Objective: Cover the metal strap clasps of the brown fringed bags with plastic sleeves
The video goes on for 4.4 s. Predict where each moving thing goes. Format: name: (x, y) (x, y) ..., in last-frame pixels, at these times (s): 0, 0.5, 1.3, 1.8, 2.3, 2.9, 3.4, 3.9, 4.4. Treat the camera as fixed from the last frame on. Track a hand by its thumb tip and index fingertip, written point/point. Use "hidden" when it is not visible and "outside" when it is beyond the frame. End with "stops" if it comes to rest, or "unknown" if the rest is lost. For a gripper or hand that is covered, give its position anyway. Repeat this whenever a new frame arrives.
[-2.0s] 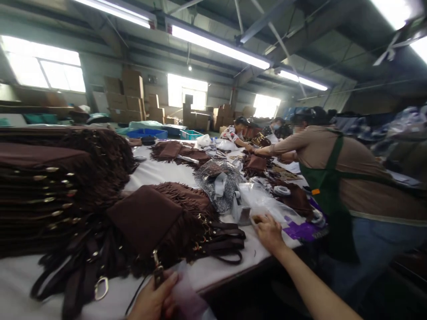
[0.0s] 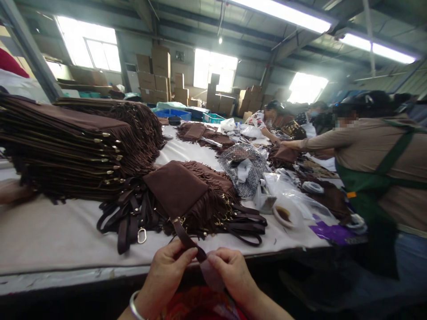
brown strap with metal clasp: (189, 243) (193, 248) (180, 249) (190, 241) (178, 246) (179, 242) (179, 246) (175, 247) (173, 252)
clear plastic sleeve: (211, 273) (212, 278) (199, 269) (208, 271) (190, 271) (189, 262) (188, 265) (183, 266) (176, 265)
left hand: (198, 249)/(199, 249) (206, 258)/(207, 255) (180, 221)/(179, 220) (185, 222)/(186, 220) (177, 225)/(177, 227) (174, 228)/(178, 230) (168, 237)/(172, 242) (162, 239)/(168, 242) (161, 231)/(166, 235)
right hand: (208, 257)/(206, 267) (206, 262)/(204, 267) (197, 251)/(195, 263) (194, 231)/(191, 240) (179, 247)/(176, 248) (178, 239)/(179, 246) (178, 243)/(180, 252) (175, 248)/(174, 255) (172, 243)/(172, 249)

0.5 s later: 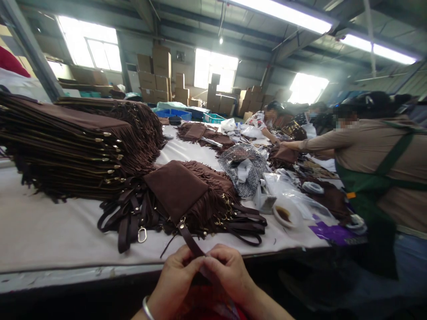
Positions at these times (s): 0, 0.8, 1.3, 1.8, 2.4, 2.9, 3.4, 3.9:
brown strap with metal clasp: (193, 247) (180, 248) (190, 240) (178, 245) (180, 241) (179, 246) (176, 246) (173, 251)
clear plastic sleeve: (212, 277) (199, 268) (208, 270) (190, 270) (189, 261) (188, 264) (183, 265) (177, 264)
left hand: (206, 257)/(208, 255) (180, 220)/(180, 219) (186, 222)/(187, 219) (177, 224)/(177, 227) (174, 227)/(178, 229) (169, 237)/(173, 241) (162, 238)/(168, 241) (162, 231)/(166, 234)
right hand: (206, 261)/(204, 266) (197, 251)/(196, 262) (194, 230)/(192, 240) (180, 246)/(177, 247) (178, 238)/(179, 245) (179, 243)/(180, 251) (175, 247)/(174, 254) (172, 242)/(172, 248)

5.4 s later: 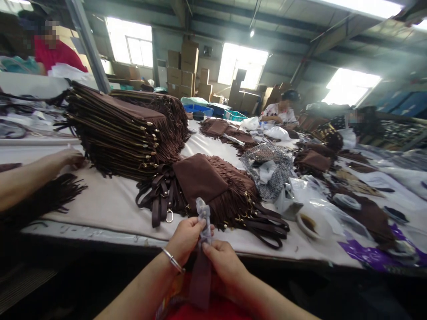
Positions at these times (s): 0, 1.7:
left hand: (209, 218)/(210, 225) (194, 217)/(200, 218)
right hand: (201, 244)/(201, 258) (209, 284)/(204, 303)

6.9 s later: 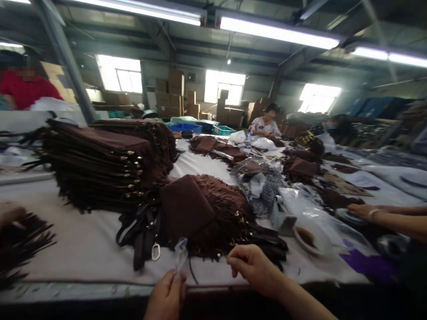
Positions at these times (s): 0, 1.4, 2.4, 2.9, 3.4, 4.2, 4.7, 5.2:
brown strap with metal clasp: hidden (172, 295) (175, 298) (182, 304) (185, 301) (187, 301) (179, 280) hidden
clear plastic sleeve: hidden (174, 286) (176, 288) (180, 317) (185, 312) (188, 291) (179, 272) hidden
right hand: (232, 260)/(233, 273) (183, 284)/(177, 290) (180, 284)/(180, 294) (185, 287)/(181, 295) (183, 292)/(190, 299) (190, 291)/(190, 301) (198, 318)/(191, 317) (217, 262)/(213, 273)

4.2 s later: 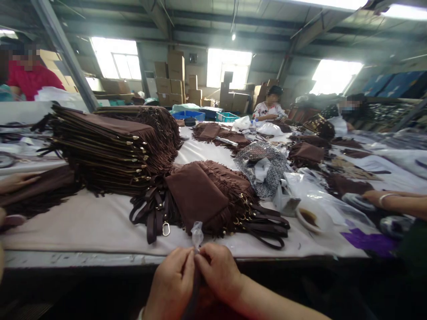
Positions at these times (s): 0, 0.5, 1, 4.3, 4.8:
brown strap with metal clasp: (196, 265) (188, 249) hidden hidden hidden
clear plastic sleeve: (196, 258) (188, 243) hidden hidden hidden
left hand: (194, 258)/(197, 262) (196, 249)/(193, 259) unknown
right hand: (198, 258)/(199, 265) (206, 277)/(200, 277) (222, 234)/(218, 244) (345, 202)/(349, 209) (276, 230)/(272, 237)

